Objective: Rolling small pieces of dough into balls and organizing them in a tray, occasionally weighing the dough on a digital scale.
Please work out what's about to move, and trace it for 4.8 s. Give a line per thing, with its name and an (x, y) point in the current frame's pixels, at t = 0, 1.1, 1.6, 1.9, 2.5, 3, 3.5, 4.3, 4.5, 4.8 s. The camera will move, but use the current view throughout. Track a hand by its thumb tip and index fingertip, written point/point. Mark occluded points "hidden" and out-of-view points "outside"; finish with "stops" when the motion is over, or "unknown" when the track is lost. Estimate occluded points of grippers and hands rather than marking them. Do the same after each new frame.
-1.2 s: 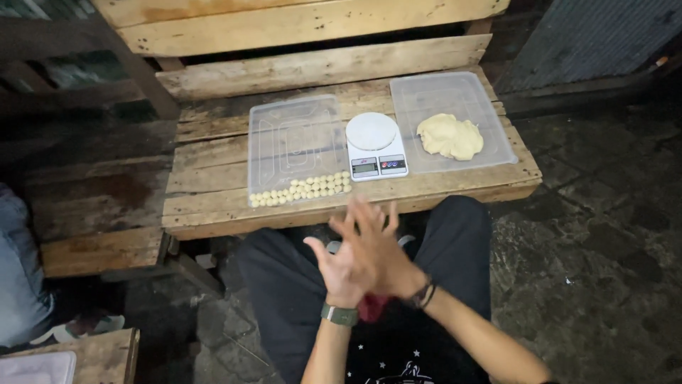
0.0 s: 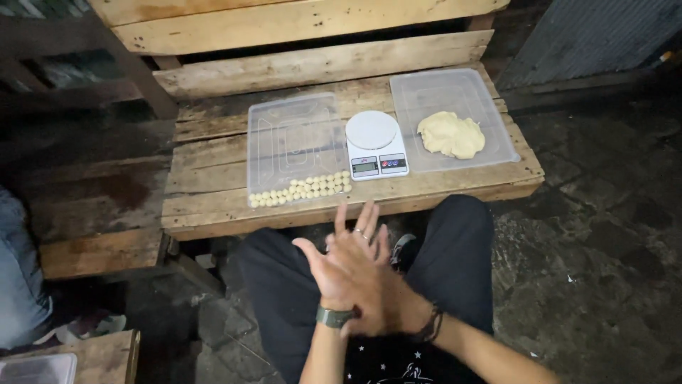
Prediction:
left hand: (290, 241)/(344, 200) (304, 242)/(347, 207) (300, 248)/(346, 215) (316, 247)/(354, 217) (304, 248)/(359, 218) (332, 245)/(379, 219) (327, 243)/(374, 217) (335, 240)/(374, 217) (308, 247)/(379, 219) (308, 242)/(366, 210)
right hand: (342, 327)/(317, 259) (321, 341)/(297, 258) (338, 301)/(331, 242) (327, 327)/(304, 272) (348, 281)/(344, 217) (340, 268)/(334, 212) (317, 297)/(311, 242) (329, 332)/(302, 262) (344, 296)/(334, 232) (331, 346)/(307, 278)

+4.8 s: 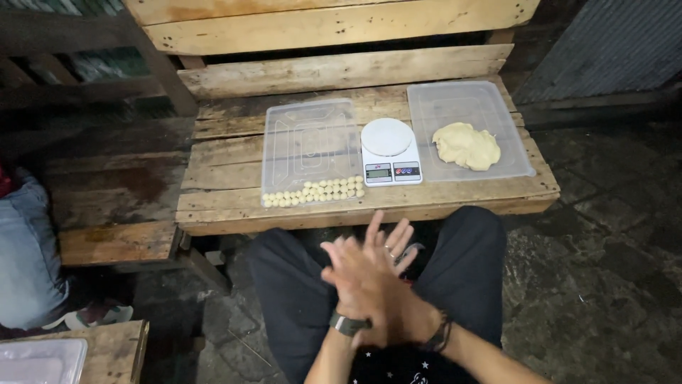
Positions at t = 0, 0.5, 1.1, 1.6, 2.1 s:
left hand: (323, 241)/(381, 211) (315, 248)/(376, 221) (361, 251)/(385, 224) (312, 243)/(363, 212) (313, 251)/(358, 214)
right hand: (344, 342)/(322, 275) (351, 301)/(336, 243) (340, 335)/(314, 268) (332, 323)/(313, 272) (346, 278)/(336, 227)

